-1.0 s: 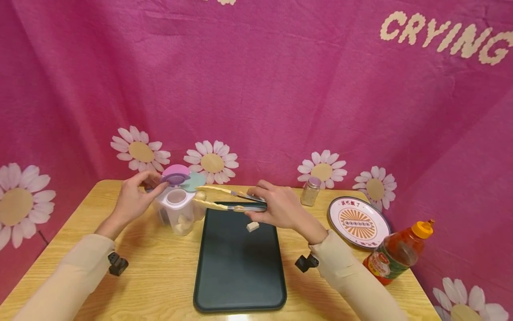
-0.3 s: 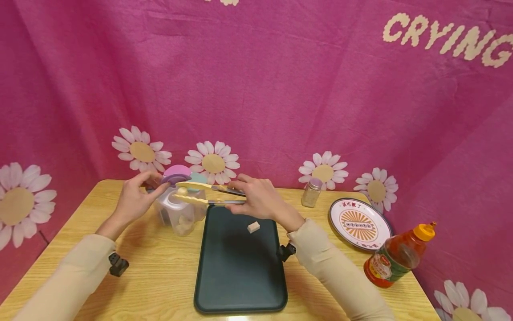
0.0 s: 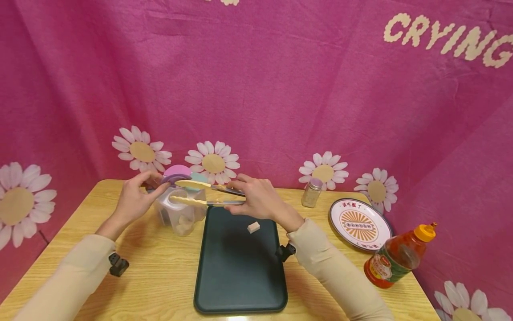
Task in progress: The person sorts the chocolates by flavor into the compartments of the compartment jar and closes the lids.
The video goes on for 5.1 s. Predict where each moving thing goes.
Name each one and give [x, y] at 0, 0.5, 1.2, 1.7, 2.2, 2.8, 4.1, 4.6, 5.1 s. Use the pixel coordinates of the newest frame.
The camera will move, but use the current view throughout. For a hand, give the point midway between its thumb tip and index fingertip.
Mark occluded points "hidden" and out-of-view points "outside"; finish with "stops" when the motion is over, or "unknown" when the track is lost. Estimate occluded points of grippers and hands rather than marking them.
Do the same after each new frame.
metal tongs with yellow tips: [213, 195] [233, 203] [276, 227] [285, 236] [283, 238] [281, 235] [217, 198] [212, 197] [236, 201]
small white chocolate piece: [253, 227] [253, 227] [253, 227] [253, 227] [252, 228] [250, 227] [181, 192] hidden hidden
right hand: [231, 197] [249, 204] [290, 229] [298, 238] [294, 239] [292, 237] [239, 200] [234, 199] [257, 204]

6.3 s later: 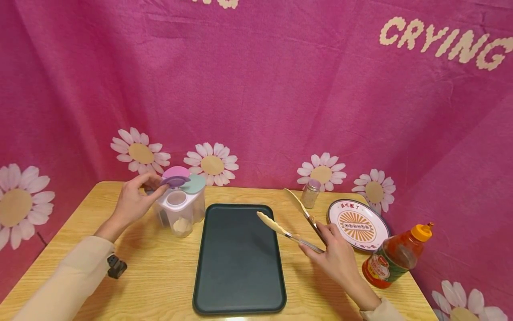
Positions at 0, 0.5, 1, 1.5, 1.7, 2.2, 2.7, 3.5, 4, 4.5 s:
metal tongs with yellow tips: [299, 227] [313, 234] [313, 238] stops
purple flip lid of the compartment jar: [175, 181] [174, 181] [174, 181] [175, 181] [175, 181] [176, 181] [175, 182] [176, 183] [174, 187] [173, 193]
left hand: [172, 185] [172, 185] [172, 185] [173, 185] [173, 185] [173, 185] [172, 186] [172, 187] [171, 189] [174, 198]
right hand: [308, 232] [319, 236] [321, 240] [321, 244] [322, 242] [287, 225] [242, 209] [194, 186] [185, 187] [188, 197]

